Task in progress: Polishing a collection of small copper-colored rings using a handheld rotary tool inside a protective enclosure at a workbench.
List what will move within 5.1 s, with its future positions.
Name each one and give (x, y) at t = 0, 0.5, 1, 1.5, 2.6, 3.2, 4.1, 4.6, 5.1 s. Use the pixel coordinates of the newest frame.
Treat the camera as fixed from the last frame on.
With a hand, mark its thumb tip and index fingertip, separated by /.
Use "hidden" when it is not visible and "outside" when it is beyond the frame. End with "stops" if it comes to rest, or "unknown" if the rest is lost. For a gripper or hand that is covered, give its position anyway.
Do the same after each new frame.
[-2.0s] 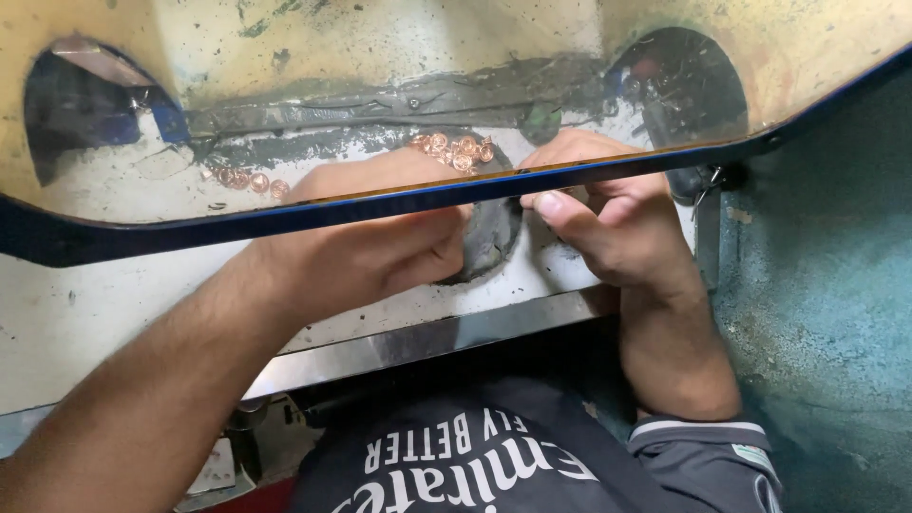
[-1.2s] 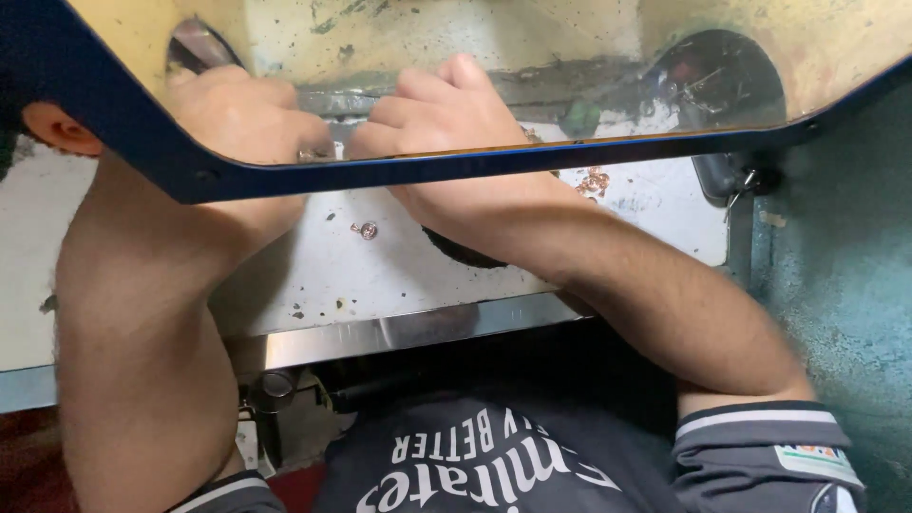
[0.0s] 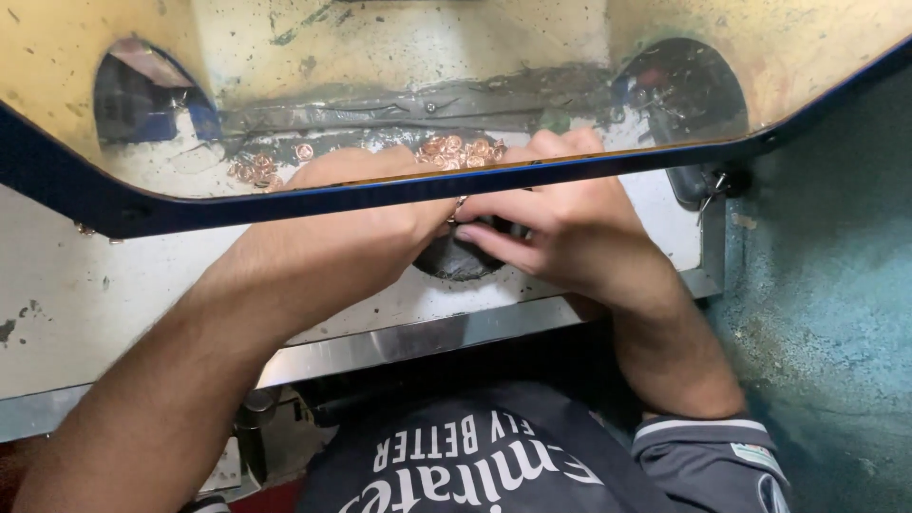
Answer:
small copper ring: hidden hidden hidden hidden (459, 201) (466, 213) (476, 228) (492, 229) hidden
left hand: (397, 181)/(382, 204) (397, 195)/(348, 192) (459, 205)/(465, 190) (456, 228)/(489, 201) (425, 145)/(439, 143) (432, 160)/(447, 153) (462, 251)/(444, 225) (442, 213)/(478, 203) (468, 243)/(460, 236)
right hand: (459, 222)/(462, 212) (453, 215)/(460, 199) (472, 212)/(484, 208) (486, 223)/(501, 213) (551, 202)/(544, 182) (469, 212)/(456, 209) (480, 236)/(478, 211) (497, 229)/(517, 219) (503, 240)/(525, 223)

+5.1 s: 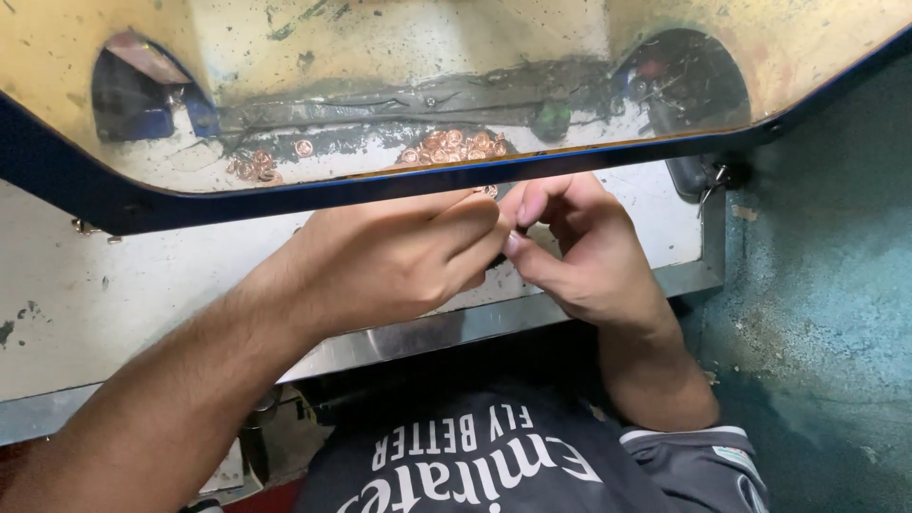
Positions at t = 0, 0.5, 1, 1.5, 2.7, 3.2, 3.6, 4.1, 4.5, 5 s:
small copper ring: hidden hidden (487, 193) (485, 203) (493, 213) (499, 210) (495, 212) (499, 208) (502, 204) (529, 198)
left hand: (472, 240)/(463, 233) (459, 241)/(472, 225) (462, 165)/(491, 152) (475, 221)/(477, 190) (468, 199)/(453, 211) (458, 183)/(457, 220) (474, 217)/(464, 217) (489, 212)/(475, 219) (454, 182)/(550, 173) (478, 236)/(445, 255)
right hand: (505, 237)/(528, 219) (508, 238)/(527, 217) (514, 213)/(520, 184) (503, 211)/(502, 203) (495, 226)/(495, 201) (502, 218)/(503, 210) (499, 220)/(499, 216) (501, 224)/(500, 218) (504, 213)/(506, 203) (504, 234)/(505, 236)

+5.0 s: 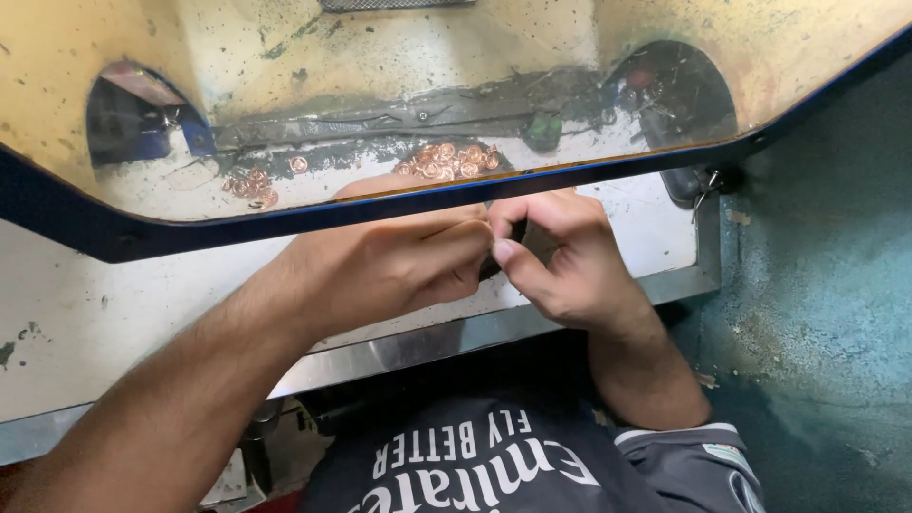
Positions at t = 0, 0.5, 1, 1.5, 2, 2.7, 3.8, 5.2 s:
small copper ring: (520, 208) (543, 202) (563, 196) hidden hidden hidden hidden hidden
small copper ring: hidden hidden hidden (473, 209) (499, 218) hidden hidden (494, 214)
left hand: (471, 246)/(439, 266) (468, 271)/(453, 287) (451, 165)/(466, 158) (440, 165)/(454, 159) (469, 206)/(497, 217) (480, 218)/(502, 238) (485, 268)/(504, 270) (489, 210)/(505, 189)
right hand: (497, 243)/(499, 244) (499, 254)/(502, 263) (567, 195)/(567, 190) (495, 220)/(496, 213) (499, 225)/(502, 217) (501, 220)/(498, 224) (506, 242)/(506, 248) (504, 212)/(495, 193)

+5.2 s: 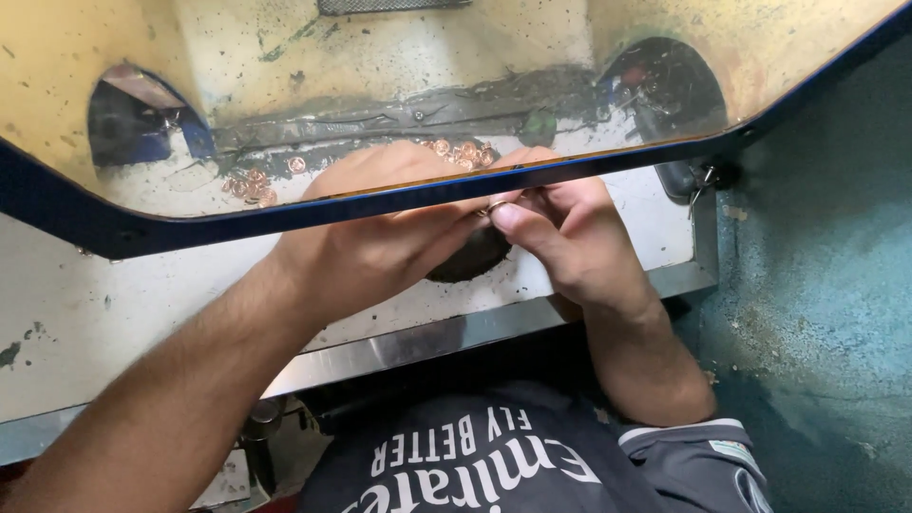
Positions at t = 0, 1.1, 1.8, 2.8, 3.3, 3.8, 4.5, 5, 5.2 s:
small copper ring: (487, 209) (552, 198) hidden hidden hidden hidden hidden hidden hidden
small copper ring: hidden hidden hidden (480, 210) (501, 207) (524, 204) (550, 199) hidden hidden
left hand: (482, 206)/(497, 184) (445, 175)/(476, 167) (418, 176)/(410, 202) (472, 201)/(474, 197) (471, 213)/(513, 208) (483, 215)/(471, 205) (469, 199)/(469, 184) (440, 154)/(429, 157) (453, 164)/(435, 159)
right hand: (498, 208)/(489, 190) (566, 196)/(575, 189) (544, 193)/(546, 186) (490, 214)/(484, 203) (500, 213)/(530, 204) (499, 217)/(529, 209) (563, 194)/(555, 194) (488, 156)/(493, 141) (486, 154)/(491, 145)

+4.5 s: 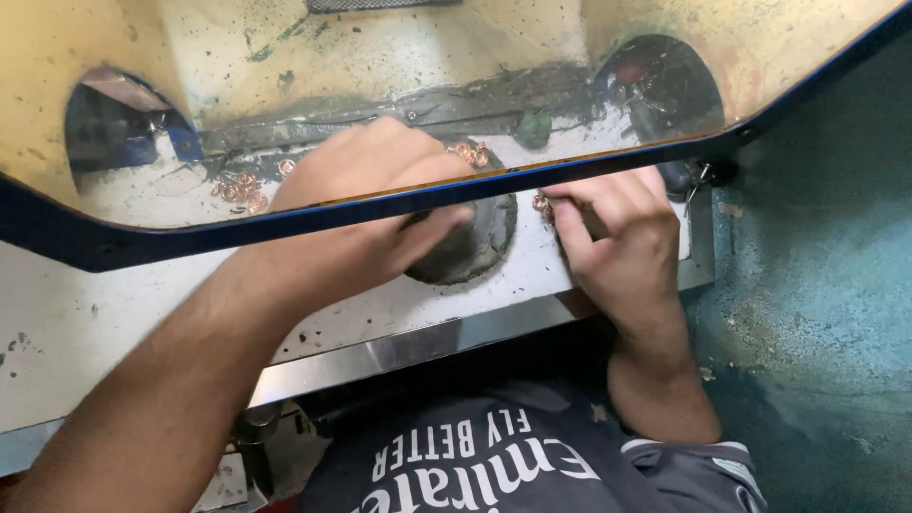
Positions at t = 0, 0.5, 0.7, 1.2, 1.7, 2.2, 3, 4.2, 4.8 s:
left hand: (461, 202)/(461, 187) (430, 158)/(418, 161) (443, 168)/(425, 162) (467, 199)/(469, 215) (468, 229)/(469, 226) (459, 216)/(492, 206) (480, 244)/(517, 200) (462, 214)/(478, 185) (462, 212)/(473, 202)
right hand: (555, 194)/(548, 194) (480, 158)/(484, 142) (478, 155)/(482, 146) (499, 207)/(520, 218) (489, 223)/(502, 199) (483, 228)/(485, 188) (513, 224)/(501, 208) (492, 197)/(500, 172) (488, 214)/(482, 184)

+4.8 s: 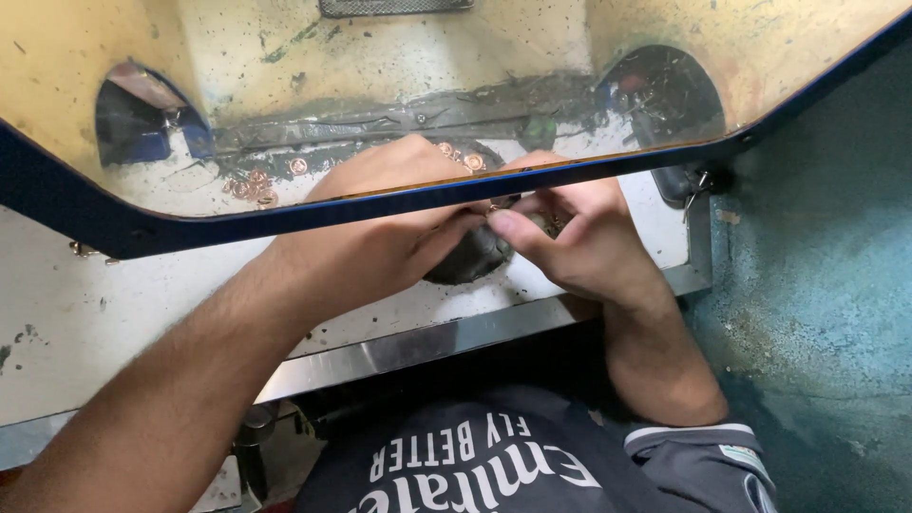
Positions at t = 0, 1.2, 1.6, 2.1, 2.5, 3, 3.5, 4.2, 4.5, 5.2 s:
small copper ring: hidden hidden hidden hidden hidden hidden (480, 209) (485, 223) (495, 221) hidden
left hand: (473, 210)/(484, 202) (242, 191)/(260, 205) (259, 183)/(290, 169) (315, 180)/(313, 181) (308, 188)/(297, 201) (448, 184)/(453, 185) (438, 170)/(455, 182) (463, 241)/(462, 189) (487, 219)/(516, 204) (461, 233)/(442, 234)
right hand: (496, 214)/(491, 185) (323, 176)/(338, 187) (451, 153)/(426, 147) (530, 137)/(515, 128) (494, 168)/(486, 155) (512, 176)/(506, 182) (483, 210)/(488, 192) (496, 223)/(501, 216) (493, 228)/(509, 219) (485, 243)/(507, 230)

